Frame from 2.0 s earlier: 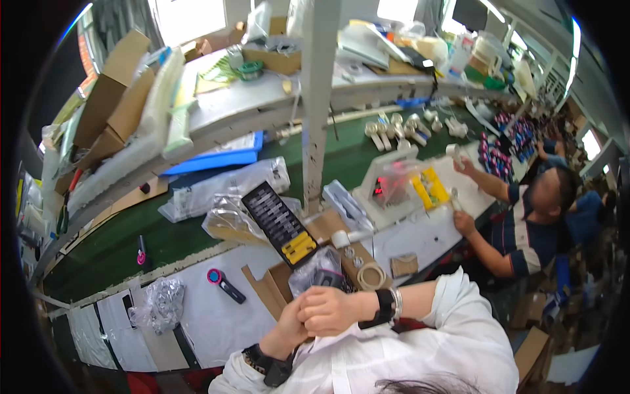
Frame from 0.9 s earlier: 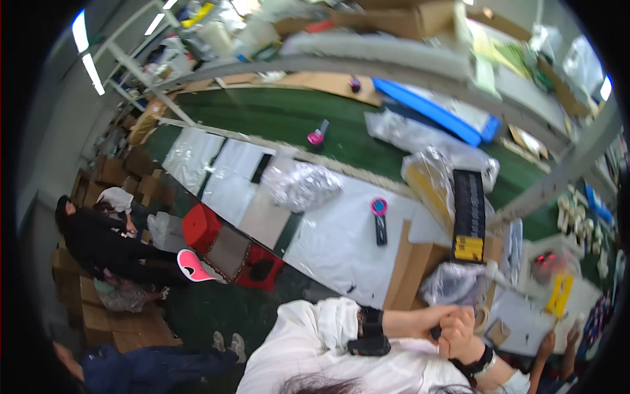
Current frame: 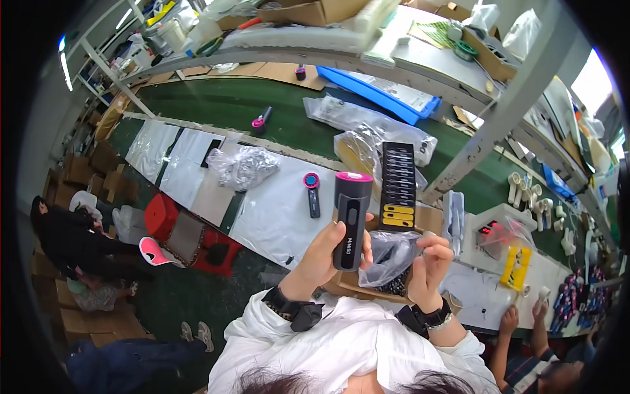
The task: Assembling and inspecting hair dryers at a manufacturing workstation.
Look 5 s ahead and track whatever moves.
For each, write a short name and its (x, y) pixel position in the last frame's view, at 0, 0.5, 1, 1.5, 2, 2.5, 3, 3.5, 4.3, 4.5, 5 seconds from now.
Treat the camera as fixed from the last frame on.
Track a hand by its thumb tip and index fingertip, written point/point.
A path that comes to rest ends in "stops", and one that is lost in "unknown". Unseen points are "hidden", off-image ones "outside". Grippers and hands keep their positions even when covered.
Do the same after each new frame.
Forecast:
black handheld fan with pink rim and white square plate: (350, 217) (380, 230) (428, 259) (442, 269) (466, 262) (475, 268) (473, 265) (473, 265) (468, 265) (466, 265) (463, 265)
left hand: (341, 223)/(371, 221) (371, 232)/(385, 234) (424, 263)/(424, 266) (429, 273)/(430, 274) (454, 267)/(456, 263) (466, 276)/(467, 271) (468, 274)/(467, 271) (467, 273)/(468, 270) (460, 275)/(462, 269) (459, 275)/(460, 270) (455, 274)/(456, 269)
right hand: (419, 258)/(428, 251) (420, 272)/(426, 268) (448, 268)/(435, 259) (468, 264)/(468, 246) (494, 254)/(493, 234) (511, 262)/(501, 232) (508, 271)/(497, 235) (510, 272)/(497, 232) (508, 269)/(494, 231) (506, 271)/(494, 232) (502, 270)/(489, 232)

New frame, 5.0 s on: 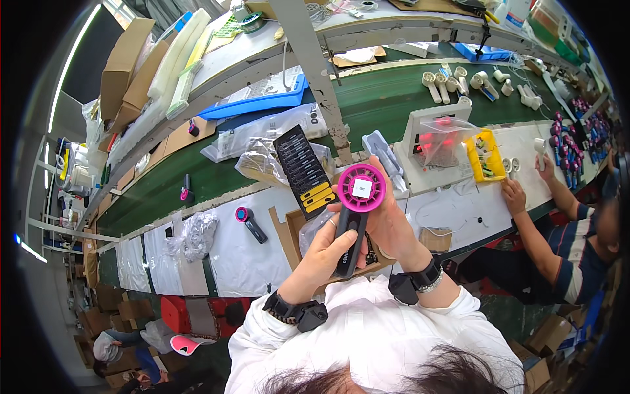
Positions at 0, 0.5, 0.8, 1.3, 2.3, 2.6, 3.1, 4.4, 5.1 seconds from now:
black handheld fan with pink rim and white square plate: (354, 217) (356, 218) (356, 221) (353, 225) (355, 224) (355, 224) (356, 224) (351, 222) (249, 281)
left hand: (352, 231)/(359, 222) (354, 231)/(360, 222) (355, 239)/(360, 222) (351, 247)/(356, 221) stops
right hand: (399, 195)/(372, 160) (374, 221)/(375, 162) (360, 230)/(376, 163) (359, 234)/(371, 169) (361, 231)/(374, 168) (361, 231)/(373, 169) (362, 231)/(373, 169) (356, 230)/(347, 187) (302, 230)/(293, 223)

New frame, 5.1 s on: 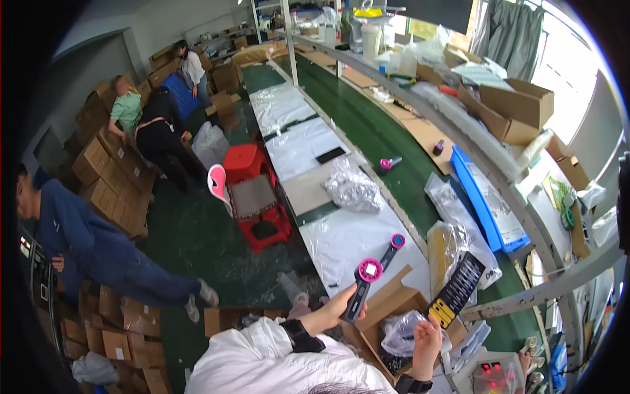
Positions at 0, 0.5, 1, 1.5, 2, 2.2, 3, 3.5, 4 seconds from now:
black handheld fan with pink rim and white square plate: (362, 288) (293, 233) (215, 208) (219, 171) (225, 140) (231, 126) (239, 130) (267, 146) (308, 164)
metal tweezers: hidden hidden hidden hidden hidden hidden (237, 144) (265, 178) (269, 224)
left hand: (353, 285)/(363, 299) (285, 229)/(296, 242) (209, 209)/(220, 212) (194, 176)/(202, 178) (221, 141)/(228, 144) (223, 124)/(235, 126) (234, 125)/(244, 132) (265, 140)/(268, 154) (302, 155)/(299, 179)
right hand: (433, 327)/(433, 315) (356, 257)/(354, 250) (323, 93)/(321, 88) (354, 62)/(357, 60) (352, 60)/(350, 57) (326, 50)/(324, 48) (238, 146)/(241, 143) (254, 186)/(262, 179) (263, 234)/(269, 230)

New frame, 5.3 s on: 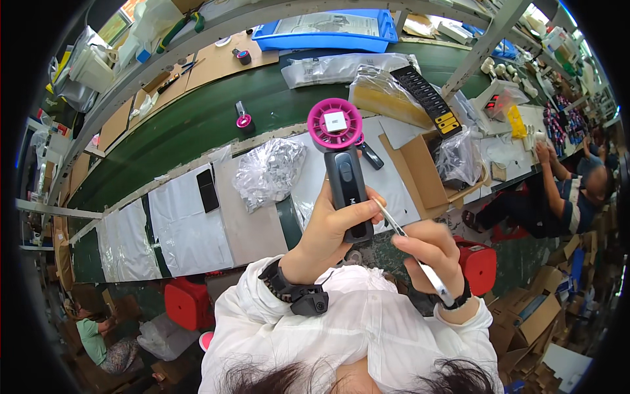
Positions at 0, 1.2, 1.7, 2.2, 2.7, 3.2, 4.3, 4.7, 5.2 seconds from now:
black handheld fan with pink rim and white square plate: (342, 163) (334, 155) (339, 157) (338, 157) (329, 155) (320, 153) (293, 170) (293, 174) (288, 177)
metal tweezers: (413, 252) (420, 286) (418, 291) (409, 287) (401, 272) (432, 262) (404, 279) (407, 268) (398, 271)
left hand: (374, 205)/(357, 161) (322, 170)/(343, 162) (334, 174)/(347, 164) (336, 174)/(346, 161) unknown
right hand: (406, 263)/(404, 241) (398, 281)/(404, 277) (383, 281)/(405, 282) (385, 267)/(397, 272) (383, 255)/(378, 253) (405, 252)/(409, 243) (374, 277)/(376, 264) (382, 264)/(380, 255) (377, 265)/(376, 259)

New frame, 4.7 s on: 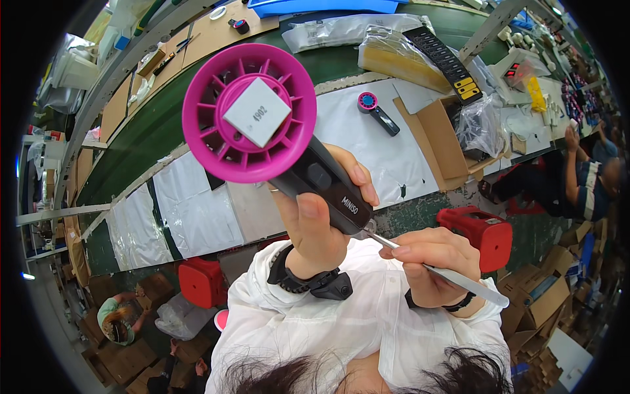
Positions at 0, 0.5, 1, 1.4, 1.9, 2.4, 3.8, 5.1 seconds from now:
black handheld fan with pink rim and white square plate: (290, 153) (284, 158) (292, 147) (302, 138) (306, 134) (314, 130) (360, 139) (381, 169)
metal tweezers: (435, 268) (423, 267) (417, 267) (416, 263) (409, 263) (408, 263) (422, 273) (405, 291)
left hand: (291, 202)/(326, 153) (295, 202)/(300, 150) (298, 179)/(284, 132) (316, 171)/(299, 131) (317, 153)/(306, 127) (325, 146)/(319, 125) (371, 146)/(362, 136) (392, 181)/(381, 169)
right hand: (405, 263)/(402, 251) (399, 259)/(397, 252) (391, 252)/(392, 251) (393, 244)/(392, 245) (391, 235)/(388, 237) (389, 233)/(389, 232) (398, 246)/(391, 237) (398, 262)/(391, 253)

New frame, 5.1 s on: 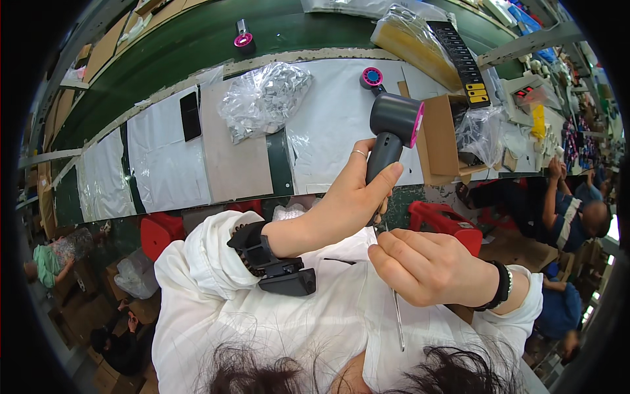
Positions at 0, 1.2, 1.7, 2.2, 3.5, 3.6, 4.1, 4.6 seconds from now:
black handheld fan with pink rim and white square plate: (388, 150) (391, 148) (396, 201) (403, 178) (328, 77) stops
metal tweezers: (394, 293) (479, 263) (475, 194) (514, 183) (427, 162) (428, 162) (428, 162) (426, 157)
left hand: (400, 167)/(385, 150) (374, 140)/(387, 157) (398, 186)/(409, 224) (392, 161)/(410, 195) (301, 107)/(345, 84) stops
right hand: (389, 258)/(385, 248) (449, 272)/(454, 252) (430, 237)/(430, 213) (498, 216)/(462, 212) (351, 224)/(396, 195) (351, 224)/(396, 194) (355, 229)/(399, 198) (355, 224)/(396, 194)

